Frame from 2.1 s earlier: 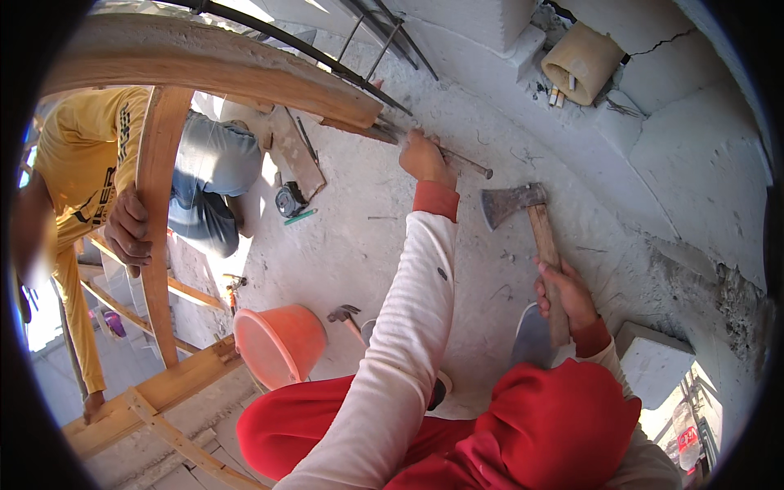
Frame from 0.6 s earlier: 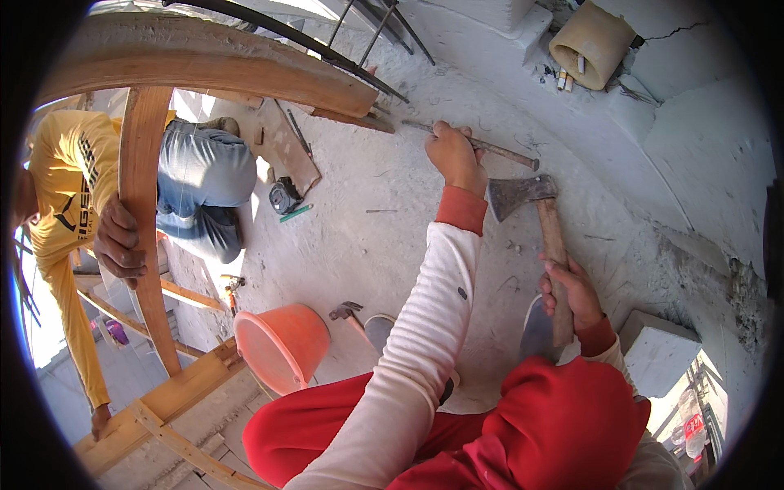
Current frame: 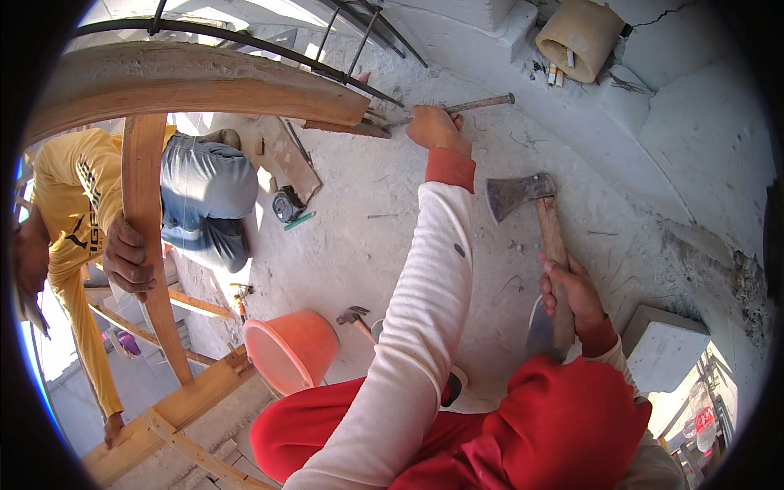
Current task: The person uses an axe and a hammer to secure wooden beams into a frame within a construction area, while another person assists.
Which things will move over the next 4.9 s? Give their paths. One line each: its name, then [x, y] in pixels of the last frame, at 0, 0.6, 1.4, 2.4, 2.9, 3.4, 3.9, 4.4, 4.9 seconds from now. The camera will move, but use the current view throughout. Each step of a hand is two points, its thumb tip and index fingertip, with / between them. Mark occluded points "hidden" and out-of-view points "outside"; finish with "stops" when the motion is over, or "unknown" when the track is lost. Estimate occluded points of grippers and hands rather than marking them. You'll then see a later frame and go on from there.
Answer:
axe with wooden handle: [546, 220] [565, 212] [517, 204] [522, 201] [542, 205] [541, 222] [526, 200] [574, 212] [512, 181]
long metal chisel: [448, 110] [438, 129] [431, 145] [441, 145] [437, 148] [434, 148] [437, 147] [449, 135] [436, 141]
left hand: [424, 106]/[431, 104] [409, 119]/[418, 116] [418, 129]/[422, 132] [425, 126]/[433, 130] [414, 128]/[422, 130] [413, 129]/[422, 134] [425, 130]/[435, 134] [419, 125]/[433, 122] [407, 125]/[422, 124]
right hand: [550, 265]/[542, 257] [541, 255]/[550, 226] [498, 220]/[514, 199] [511, 238]/[524, 218] [518, 243]/[533, 229] [515, 240]/[534, 224] [509, 238]/[523, 220] [533, 230]/[551, 216] [504, 225]/[518, 208]

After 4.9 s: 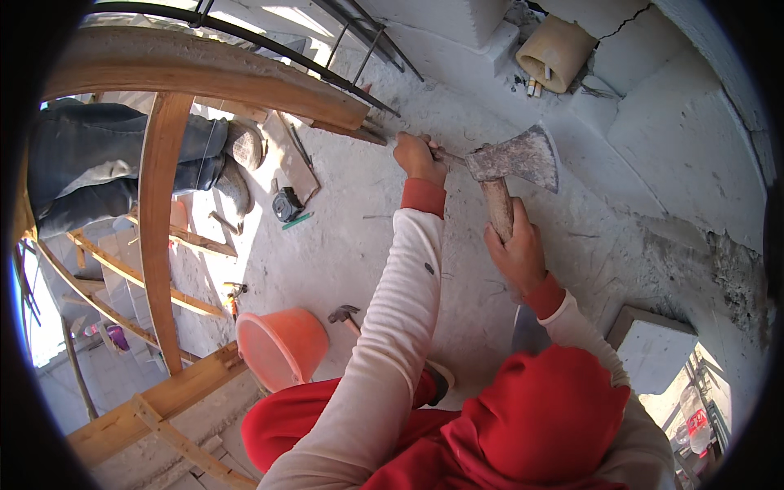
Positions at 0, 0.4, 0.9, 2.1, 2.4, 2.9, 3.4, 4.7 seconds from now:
axe with wooden handle: [496, 184] [515, 205] [482, 190] [528, 176] [517, 189] [516, 183] [532, 169] [505, 184]
left hand: [403, 133]/[417, 133] [402, 134]/[407, 134] [405, 137]/[400, 133] [416, 131]/[414, 125] [415, 139]/[414, 134] [420, 132]/[418, 128] [415, 125]/[411, 121] [422, 128]/[430, 123]
right hand: [489, 224]/[502, 209] [492, 227]/[507, 212] [476, 227]/[486, 202] [500, 209]/[517, 185] [500, 226]/[513, 205] [500, 219]/[512, 198] [507, 204]/[522, 185] [497, 220]/[508, 203]

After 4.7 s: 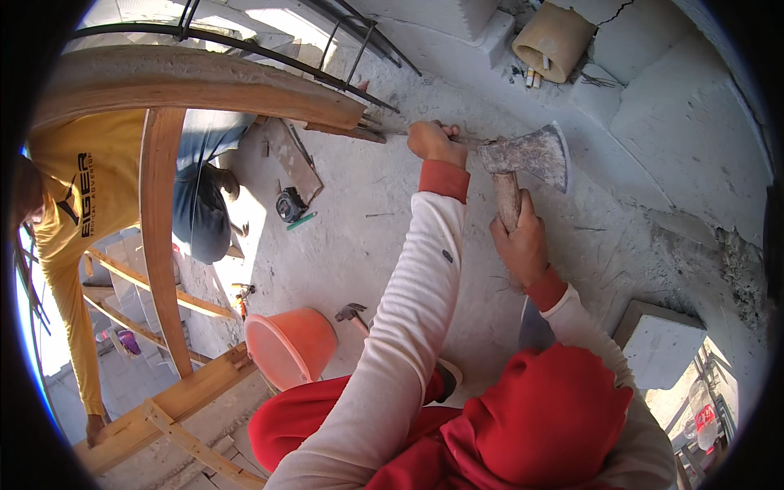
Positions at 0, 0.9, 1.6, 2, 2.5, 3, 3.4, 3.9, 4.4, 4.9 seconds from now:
axe with wooden handle: [507, 179] [524, 186] [518, 209] [530, 191] [522, 202] [532, 199] [526, 200] stops
long metal chisel: [439, 137] [442, 145] [438, 146] [430, 165] [430, 166] [428, 165] [430, 165] [435, 169] [424, 151] [432, 166]
left hand: [421, 125]/[429, 119] [422, 131]/[434, 126] [422, 134]/[420, 135] [426, 148]/[424, 152] [422, 143]/[421, 147] [419, 142]/[416, 149] [431, 150]/[427, 156] [432, 154]/[428, 156] [420, 139]/[414, 137] [420, 152]/[424, 152]
right hand: [501, 216]/[511, 198] [511, 226]/[520, 210] [503, 230]/[517, 213] [515, 227]/[526, 213] [504, 241]/[516, 227] [513, 243]/[521, 224] [509, 246]/[517, 228] stops

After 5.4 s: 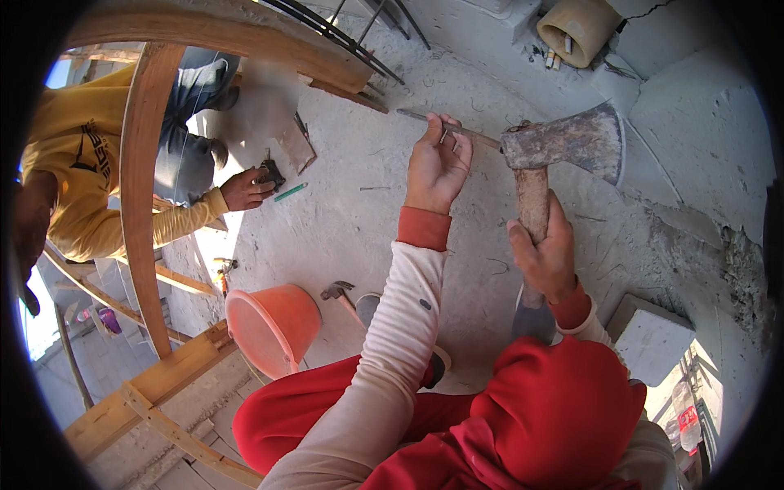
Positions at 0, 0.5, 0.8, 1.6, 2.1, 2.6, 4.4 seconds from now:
axe with wooden handle: [533, 175] [564, 184] [550, 171] [520, 173] [550, 163] [570, 166] [510, 148]
long metal chisel: [450, 127] [437, 126] [427, 122] [438, 118] [456, 108] [447, 113] [429, 113]
left hand: [431, 114]/[436, 115] [415, 113]/[421, 112] [405, 111]/[415, 115] [426, 110]/[429, 108] [448, 99]/[452, 98] [430, 105]/[435, 103] [417, 101]/[427, 106]
right hand: [514, 223]/[524, 207] [528, 211]/[545, 188] [519, 207]/[536, 179] [512, 205]/[523, 187] [528, 202]/[544, 188] [535, 208]/[548, 192] [512, 194]/[524, 177]

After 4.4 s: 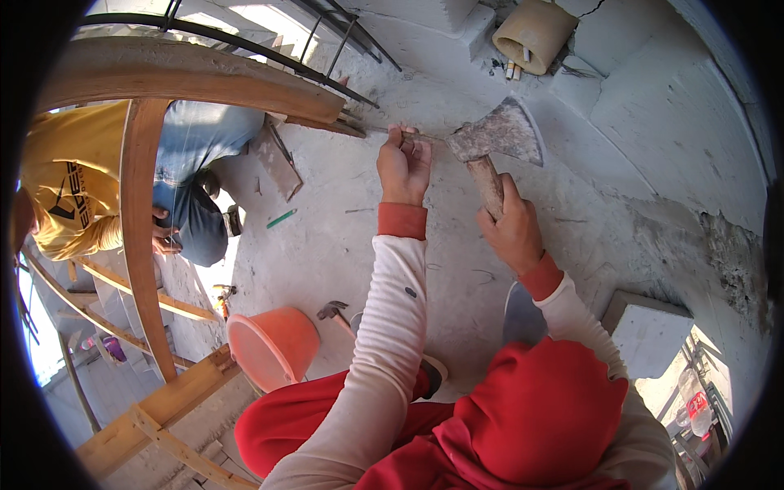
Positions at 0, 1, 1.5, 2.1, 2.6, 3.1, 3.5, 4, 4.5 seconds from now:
axe with wooden handle: [483, 162] [505, 174] [470, 177] [485, 168] [458, 165] [456, 164] [487, 171] [478, 191] [481, 212]
long metal chisel: [405, 135] [403, 152] [382, 133] [382, 127] [382, 129] [382, 127] [403, 137] [394, 150] [382, 144]
left hand: [393, 124]/[403, 128] [393, 138]/[405, 146] [368, 118]/[376, 118] [366, 118]/[371, 116] [370, 120]/[375, 119] [374, 118]/[381, 119] [395, 129]/[401, 129] [383, 137]/[390, 139] [370, 130]/[376, 133]
right hand: [488, 206]/[498, 188] [491, 219]/[502, 202] [462, 203]/[471, 180] [458, 194]/[470, 171] [463, 206]/[471, 179] [461, 201]/[470, 180] [478, 212]/[489, 193] [468, 221]/[480, 194] [462, 214]/[467, 188]

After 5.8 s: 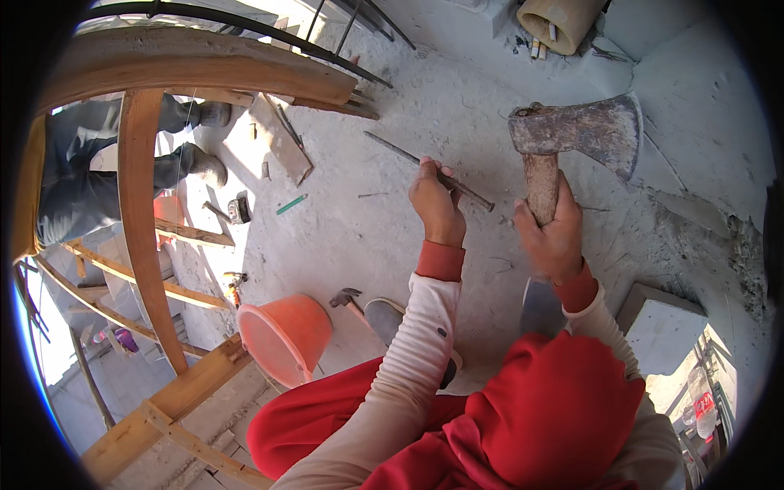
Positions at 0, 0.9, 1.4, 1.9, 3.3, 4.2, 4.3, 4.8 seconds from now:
axe with wooden handle: [541, 159] [431, 213] [398, 212] [339, 172] [330, 143] [346, 138] [338, 158] [337, 171]
long metal chisel: [431, 170] [355, 201] stops
left hand: [423, 159]/[435, 165] [95, 127]/[66, 122] [151, 98]/[144, 109] [135, 109]/[136, 129] [138, 109]/[137, 123] stops
right hand: [520, 203]/[533, 187] [460, 242]/[456, 217] [431, 233]/[429, 205] [363, 197]/[362, 174] [354, 170]/[362, 156] [366, 169]/[375, 155] [364, 181]/[372, 167] [365, 184]/[373, 169]

